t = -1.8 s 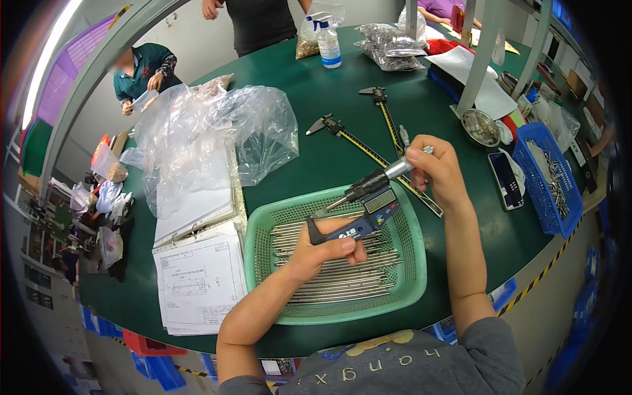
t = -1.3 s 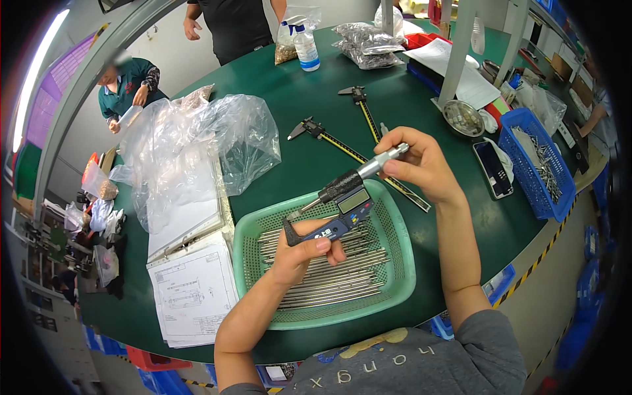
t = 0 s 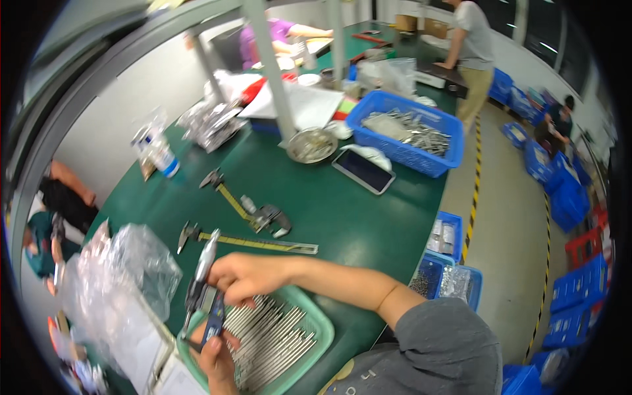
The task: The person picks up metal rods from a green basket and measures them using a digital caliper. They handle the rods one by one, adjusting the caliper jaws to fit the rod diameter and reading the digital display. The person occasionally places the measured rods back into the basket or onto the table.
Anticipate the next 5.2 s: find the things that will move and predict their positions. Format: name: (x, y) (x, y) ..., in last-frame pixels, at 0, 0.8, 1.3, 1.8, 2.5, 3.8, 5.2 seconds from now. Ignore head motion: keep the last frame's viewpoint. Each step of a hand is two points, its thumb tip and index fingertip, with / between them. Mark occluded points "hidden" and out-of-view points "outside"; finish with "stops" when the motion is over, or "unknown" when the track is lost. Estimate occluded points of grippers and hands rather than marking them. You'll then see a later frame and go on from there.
blue digital micrometer: (203, 296) (217, 292) (217, 292) (221, 292) (225, 295) (219, 294) (233, 297)
left hand: (212, 342)/(218, 321) (231, 335)/(237, 315) (229, 335)/(238, 318) (233, 335)/(236, 312) (230, 339)/(238, 319) (227, 337)/(233, 313) (236, 341)/(242, 318)
right hand: (232, 300)/(206, 293) (236, 291)/(218, 288) (237, 289)/(219, 289) (236, 289)/(222, 289) (229, 252)/(230, 246) (236, 294)/(229, 295) (229, 250)/(237, 252)

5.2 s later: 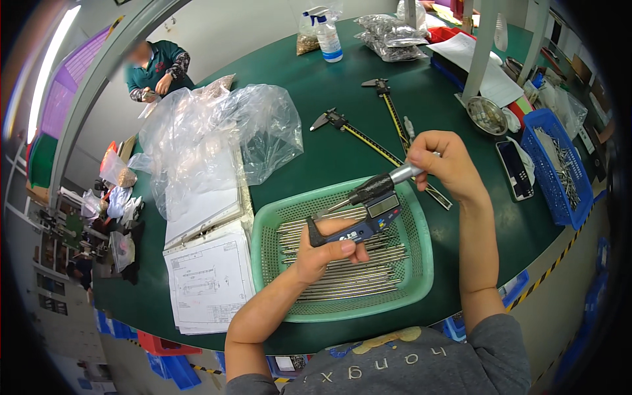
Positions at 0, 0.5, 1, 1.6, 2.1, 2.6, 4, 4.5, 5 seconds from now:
blue digital micrometer: (378, 200) (363, 188) (363, 189) (362, 190) (363, 191) (363, 191) (361, 188) (360, 188) (365, 190)
left hand: (349, 246)/(364, 226) (340, 238)/(357, 219) (340, 238)/(357, 222) (339, 239)/(355, 221) (342, 239)/(357, 223) (342, 240)/(356, 224) (337, 238)/(354, 218) stops
right hand: (411, 153)/(409, 160) (384, 204)/(369, 198) (387, 202)/(365, 193) (389, 202)/(369, 198) (387, 201)/(366, 193) (386, 199)/(375, 202) (389, 168)/(380, 171) (385, 192)/(374, 185) (407, 161)/(399, 144)

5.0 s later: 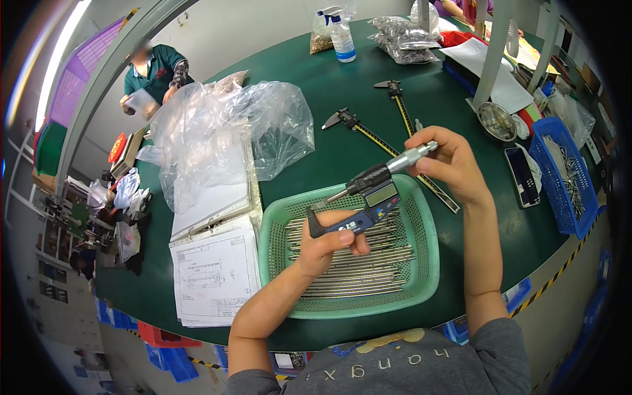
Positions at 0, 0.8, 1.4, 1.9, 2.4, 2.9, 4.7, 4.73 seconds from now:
blue digital micrometer: (376, 190) (371, 188) (369, 186) (371, 189) (373, 189) (386, 150) (383, 194) (385, 195)
left hand: (349, 237)/(366, 217) (346, 236)/(362, 218) (348, 232)/(361, 216) (347, 236)/(361, 221) (345, 237)/(361, 218) (294, 195)/(303, 200) (355, 234)/(373, 222) (356, 235)/(373, 223)
right hand: (418, 162)/(411, 145) (395, 202)/(380, 194) (392, 196)/(377, 193) (415, 143)/(405, 146) (417, 152)/(411, 147) (379, 213)/(365, 214) (403, 213)/(390, 190) (404, 213)/(390, 191)

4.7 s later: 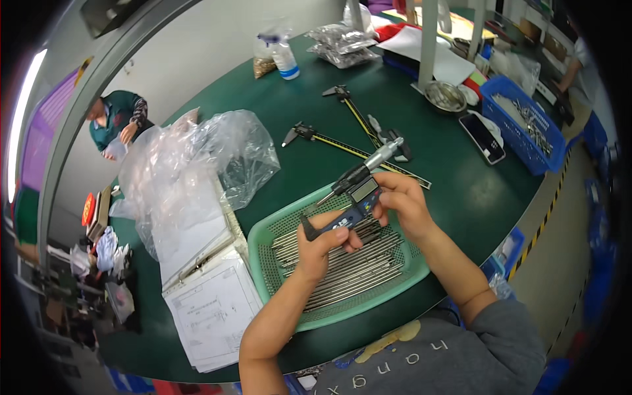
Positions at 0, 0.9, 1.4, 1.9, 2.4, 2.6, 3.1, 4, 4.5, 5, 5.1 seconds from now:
blue digital micrometer: (359, 187) (367, 194) (372, 193) (307, 176) (323, 175) (338, 183) (349, 172) (316, 174) (296, 165) (326, 176) (323, 173)
left hand: (343, 230)/(356, 216) (354, 236)/(360, 221) (351, 237)/(358, 224) (301, 214)/(306, 211) (302, 213)/(308, 201) (329, 222)/(339, 219) (337, 211)/(348, 213) (298, 205)/(310, 202) (277, 188)/(293, 179) (306, 218)/(320, 205) (301, 219)/(318, 204)
right hand: (382, 198)/(363, 183) (389, 201)/(365, 191) (391, 205)/(367, 192) (577, 228)/(582, 213) unknown

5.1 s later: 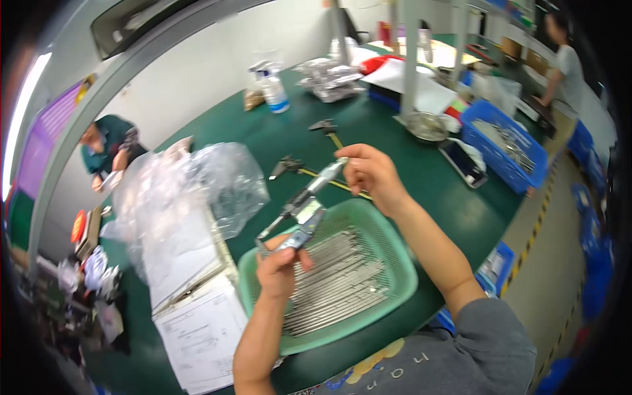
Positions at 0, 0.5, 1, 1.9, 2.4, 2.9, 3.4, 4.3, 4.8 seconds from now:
left hand: (285, 252)/(301, 238) (290, 254)/(306, 246) (291, 253)/(307, 241) (297, 259)/(308, 244) (298, 261)/(306, 245) (300, 260)/(308, 246) (297, 259)/(308, 249) (303, 260)/(309, 245) (304, 258)/(310, 246)
right hand: (351, 161)/(339, 159) (337, 173)/(328, 170) (344, 167)/(331, 166) (327, 225)/(302, 215) (324, 222)/(301, 216) stops

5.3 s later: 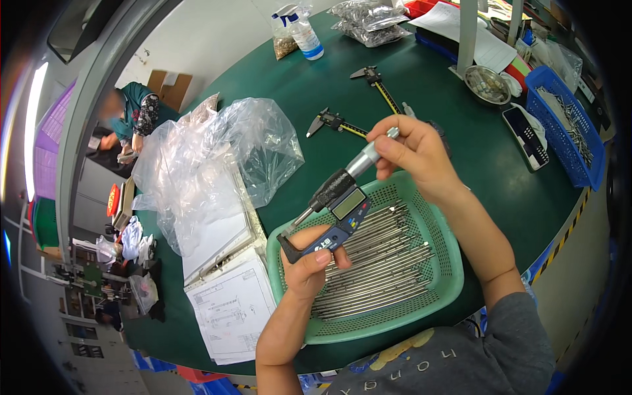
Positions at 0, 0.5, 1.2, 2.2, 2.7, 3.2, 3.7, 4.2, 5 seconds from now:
blue digital micrometer: (343, 199) (352, 201) (353, 202) (338, 196) (338, 196) (338, 194) (342, 196) (339, 197) (368, 192)
left hand: (322, 257)/(340, 229) (327, 259)/(343, 232) (327, 255)/(345, 230) (325, 251)/(339, 225) (325, 250)/(339, 224) (322, 249)/(337, 225) (324, 252)/(338, 226) (303, 248)/(330, 229) (332, 236)/(350, 230)
right hand: (380, 143)/(372, 142) (384, 142)/(389, 158) (388, 159)/(380, 154) (366, 203)/(346, 194) (363, 201)/(344, 193) (367, 204)/(346, 194) (365, 200)/(352, 193) (386, 170)/(376, 149) (426, 144)/(430, 150)

